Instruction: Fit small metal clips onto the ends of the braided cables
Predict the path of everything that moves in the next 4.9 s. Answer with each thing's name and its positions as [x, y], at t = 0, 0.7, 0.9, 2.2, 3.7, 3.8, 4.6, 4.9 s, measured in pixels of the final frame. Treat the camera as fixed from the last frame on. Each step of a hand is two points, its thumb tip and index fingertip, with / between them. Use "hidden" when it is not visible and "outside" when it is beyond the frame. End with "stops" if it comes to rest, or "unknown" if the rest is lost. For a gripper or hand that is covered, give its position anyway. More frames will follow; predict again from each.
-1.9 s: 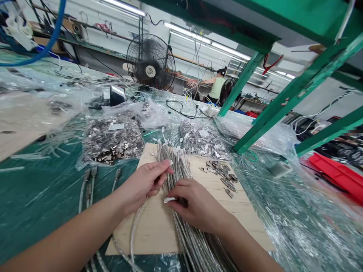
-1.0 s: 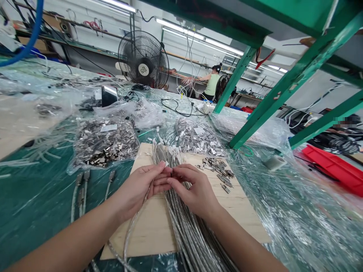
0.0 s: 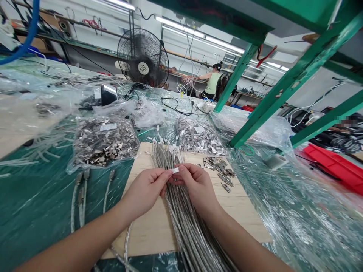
braided silver cable: [128, 233] [129, 231] [130, 232] [131, 233] [133, 242] [133, 236] [137, 225] [134, 222]
small metal clip: [175, 171] [177, 176] [175, 176] [176, 176] [178, 170] [179, 170] [177, 179] [176, 177]
left hand: [173, 171]/[169, 190] [174, 175]/[174, 190] [174, 176]/[173, 191] [173, 175]/[166, 193] [175, 180]/[180, 181] [173, 176]/[178, 179] [179, 179]/[175, 188] [176, 175]/[169, 188]
right hand: [179, 165]/[174, 168] [179, 167]/[176, 176] [178, 169]/[176, 176] [178, 168]/[179, 185] [179, 174]/[177, 161] [181, 170]/[178, 161] [181, 177]/[184, 190] [179, 171]/[181, 189]

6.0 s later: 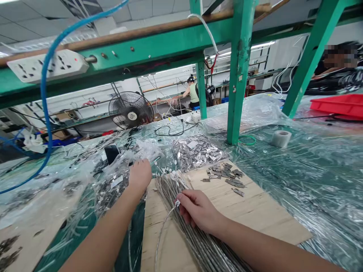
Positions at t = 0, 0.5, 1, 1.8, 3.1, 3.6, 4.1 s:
braided silver cable: [159, 234] [157, 243] [156, 247] [154, 255] outside outside outside
thin green stick: [155, 187] [160, 216] [120, 261] [112, 233] [177, 208] [177, 209] [178, 206]
left hand: [155, 170]/[152, 165] [156, 196]/[163, 195] [152, 212]/[155, 221] [117, 227]/[110, 239] [175, 215]/[180, 209] stops

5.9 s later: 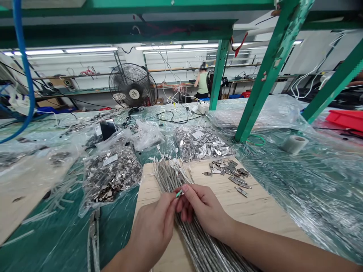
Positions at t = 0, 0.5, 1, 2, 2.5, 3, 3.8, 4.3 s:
braided silver cable: hidden outside outside [151, 239] [149, 242] [149, 240] [149, 242] [148, 243]
thin green stick: [179, 194] [180, 196] [181, 196] [140, 171] [145, 183] hidden hidden hidden
left hand: [174, 203]/[178, 207] [176, 206]/[178, 205] [177, 205]/[179, 203] [148, 178]/[143, 163] [114, 175]/[112, 184] [150, 188]/[157, 185] [115, 192]/[114, 196] [118, 182]/[117, 185]
right hand: [183, 184]/[177, 203] [187, 180]/[178, 191] [185, 182]/[177, 193] [188, 179]/[179, 187] [185, 184]/[176, 190] stops

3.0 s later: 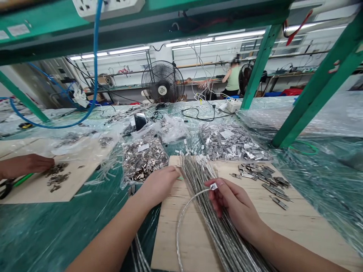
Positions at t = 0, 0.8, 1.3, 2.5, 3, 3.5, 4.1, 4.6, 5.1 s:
braided silver cable: [180, 221] [180, 222] [179, 223] [177, 238] [178, 238] [173, 241] [203, 200] [207, 201] [200, 198]
small metal clip: [213, 187] [213, 187] [213, 188] [212, 188] [213, 186] [210, 188] [212, 198] [211, 198] [212, 194]
small metal clip cover: hidden hidden [147, 166] hidden [199, 189] [198, 189] [197, 190] [208, 197] [207, 195]
left hand: [179, 177]/[185, 176] [148, 175]/[147, 178] [151, 167]/[150, 169] [199, 189]/[201, 183] [206, 194]/[203, 187] [195, 188]/[198, 180] [195, 194]/[199, 190] [204, 203]/[213, 204] [206, 200]/[213, 192]
right hand: [217, 180]/[206, 185] [216, 180]/[205, 186] [216, 181]/[205, 185] [216, 179]/[211, 184] [216, 179]/[211, 185] [214, 184]/[208, 185] [221, 200]/[213, 192] [219, 199]/[210, 195] [218, 191]/[211, 189]

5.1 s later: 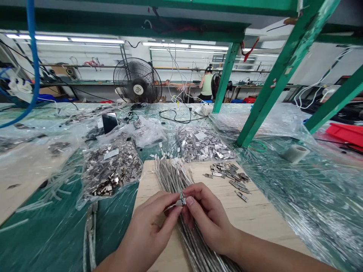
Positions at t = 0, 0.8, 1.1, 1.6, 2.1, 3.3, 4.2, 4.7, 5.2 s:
braided silver cable: [172, 206] [167, 209] outside outside [140, 263] outside outside [150, 271] outside
small metal clip: [184, 201] [182, 200] [181, 199] [181, 199] [181, 196] [184, 214] [174, 231] [175, 227] [175, 213]
small metal clip cover: [179, 202] [176, 202] [178, 200] [179, 199] [179, 197] [180, 214] [172, 231] [174, 227] [174, 213]
left hand: [178, 208]/[185, 198] [177, 206]/[182, 200] [176, 206]/[182, 201] [181, 202]/[183, 202] [179, 198]/[177, 219] [169, 225]/[175, 223] [166, 236]/[165, 243] [165, 231]/[165, 240] [168, 221]/[169, 227]
right hand: [190, 197]/[184, 195] [185, 193]/[188, 213] [185, 194]/[187, 215] [184, 192]/[186, 214] [185, 189]/[184, 207] [184, 226]/[178, 225] [182, 236]/[171, 228] [179, 235]/[171, 231] [178, 221]/[177, 228]

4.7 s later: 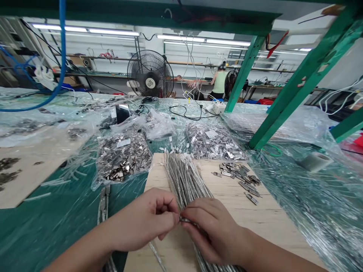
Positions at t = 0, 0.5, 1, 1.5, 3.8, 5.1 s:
braided silver cable: [157, 257] [150, 264] [152, 264] [151, 263] [109, 222] [109, 222]
small metal clip: [183, 219] [183, 207] [182, 209] [187, 201] [124, 189] [124, 189]
small metal clip cover: [181, 219] [182, 206] [181, 209] [185, 201] [124, 191] [124, 191]
left hand: [174, 221]/[174, 229] [177, 212]/[178, 218] [178, 212]/[176, 222] [181, 205]/[176, 217] unknown
right hand: [187, 227]/[180, 222] [188, 213]/[186, 220] [187, 213]/[187, 221] [188, 206]/[187, 210] [246, 197]/[244, 202] [193, 202]/[189, 195]

